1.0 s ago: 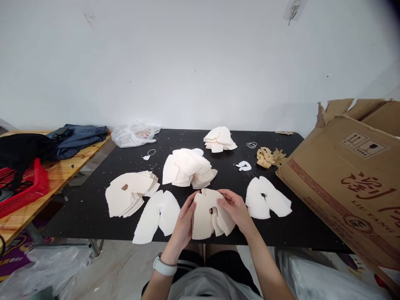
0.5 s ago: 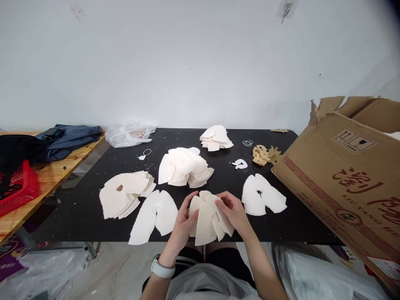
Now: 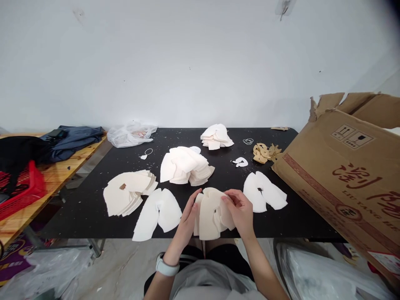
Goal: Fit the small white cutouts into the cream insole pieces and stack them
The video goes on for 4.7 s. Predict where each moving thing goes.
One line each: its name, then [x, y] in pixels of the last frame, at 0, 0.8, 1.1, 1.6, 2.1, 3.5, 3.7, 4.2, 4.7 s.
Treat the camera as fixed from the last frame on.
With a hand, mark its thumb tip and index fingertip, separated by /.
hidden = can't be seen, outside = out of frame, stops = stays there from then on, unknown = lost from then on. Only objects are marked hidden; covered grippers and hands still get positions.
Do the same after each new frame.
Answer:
stack of cream insole pieces: [213, 213] [213, 211] [211, 205] [219, 219] [216, 216] [211, 207] [210, 206] [213, 206] [210, 202]
left hand: [197, 203]/[199, 191] [207, 208]/[205, 193] [218, 223]/[202, 190] [205, 212]/[205, 195] [208, 204]/[210, 210] [201, 209]/[193, 195] [207, 216]/[198, 197] [205, 209]/[206, 204] [206, 214]/[197, 200]
right hand: [224, 197]/[225, 195] [222, 194]/[222, 188] [213, 215]/[214, 194] [225, 200]/[220, 196] [224, 205]/[220, 204] [223, 196]/[222, 196] [220, 203]/[220, 193] [226, 196]/[220, 194] [220, 200]/[221, 188]

